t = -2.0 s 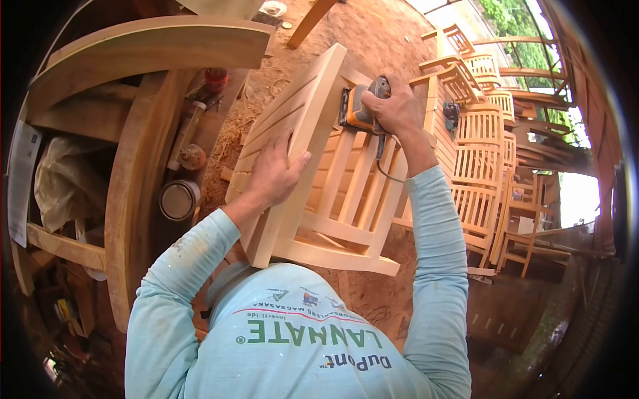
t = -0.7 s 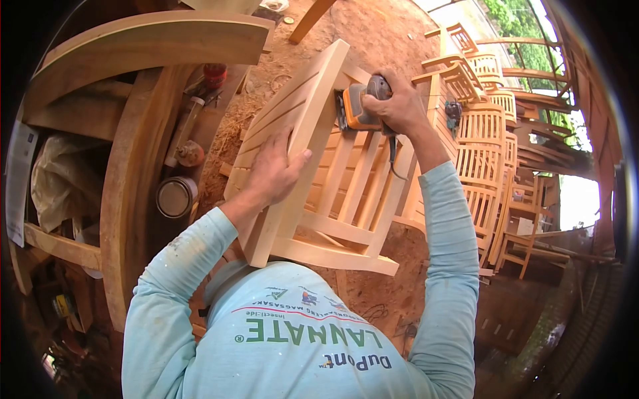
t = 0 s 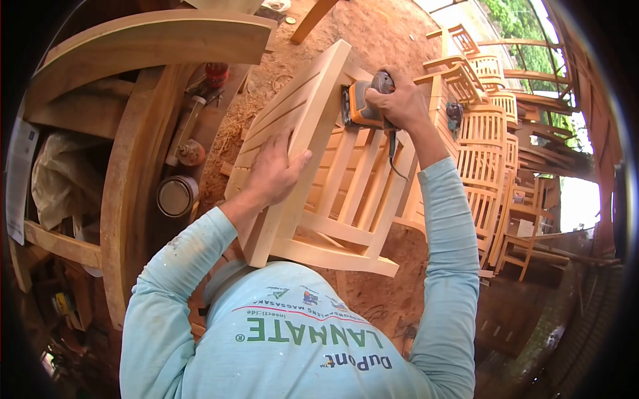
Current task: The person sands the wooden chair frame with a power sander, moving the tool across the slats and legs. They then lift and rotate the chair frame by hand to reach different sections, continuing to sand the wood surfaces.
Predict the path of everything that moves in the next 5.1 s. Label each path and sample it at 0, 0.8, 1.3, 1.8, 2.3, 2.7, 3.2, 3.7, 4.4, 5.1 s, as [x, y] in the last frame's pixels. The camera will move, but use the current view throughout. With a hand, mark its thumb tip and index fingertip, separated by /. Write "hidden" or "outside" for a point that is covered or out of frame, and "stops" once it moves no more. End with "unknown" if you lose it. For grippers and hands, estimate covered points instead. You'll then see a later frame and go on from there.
orange and grey power sander: [366, 103] [367, 102] [362, 106] [356, 105] [358, 104] [368, 102] [369, 110] [388, 119] [371, 109] [409, 138]
right hand: [371, 93]/[382, 74] [370, 93]/[378, 74] [367, 96]/[375, 74] [361, 95]/[367, 72] [360, 95]/[370, 70] [368, 89]/[386, 68] [372, 100]/[387, 76] [394, 109]/[413, 90] [370, 97]/[396, 79] [419, 131]/[434, 120]

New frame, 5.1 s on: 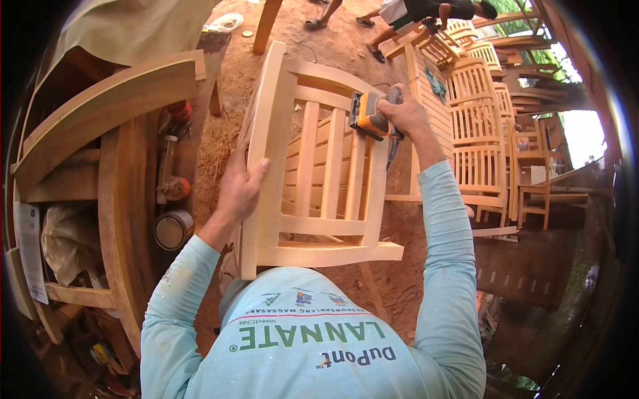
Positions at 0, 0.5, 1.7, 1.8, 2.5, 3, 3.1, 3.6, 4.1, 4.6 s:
orange and grey power sander: [373, 114] [391, 125] [353, 107] [347, 104] [372, 117] [323, 100] [327, 100] [358, 108] stops
right hand: [379, 104]/[395, 87] [396, 116]/[410, 99] [361, 104]/[358, 83] [355, 102]/[352, 82] [379, 114]/[380, 96] [323, 93]/[319, 72] [329, 93]/[325, 72] [367, 100]/[364, 83] stops

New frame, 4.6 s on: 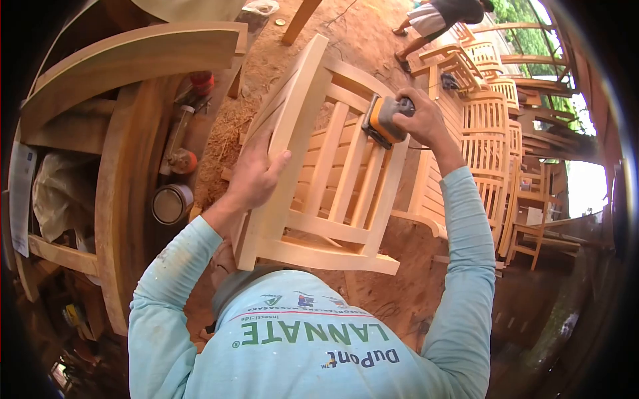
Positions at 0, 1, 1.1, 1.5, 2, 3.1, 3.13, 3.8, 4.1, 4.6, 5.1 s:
orange and grey power sander: [386, 120] [383, 118] [376, 114] [346, 98] [387, 120] [414, 144] [414, 144] [405, 136] [389, 117] [353, 101] [408, 140]
right hand: [395, 113]/[396, 95] [394, 112]/[394, 94] [385, 106]/[385, 88] [346, 90]/[345, 68] [397, 116]/[400, 99] [422, 144]/[423, 127] [421, 143]/[423, 126] [416, 136]/[416, 119] [397, 114]/[398, 95] [351, 94]/[354, 74] [417, 138]/[421, 121]

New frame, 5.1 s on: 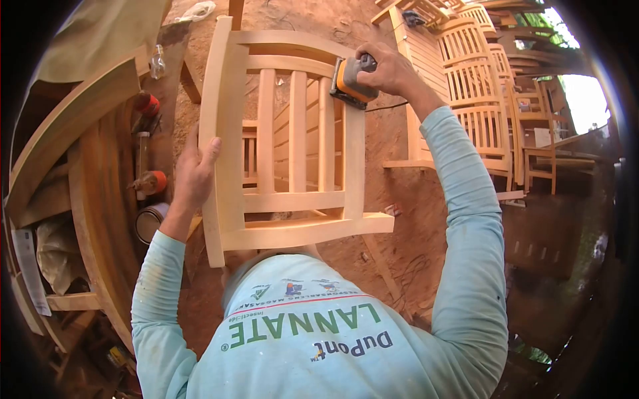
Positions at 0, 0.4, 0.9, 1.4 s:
orange and grey power sander: [353, 81] [395, 96] [434, 174] [441, 194]
left hand: [217, 138]/[208, 121] [219, 138]/[202, 120] [215, 142]/[196, 115] [369, 207]/[370, 182]
right hand: [362, 74]/[361, 55] [406, 93]/[412, 77] [446, 175]/[457, 173] [462, 201]/[460, 200]

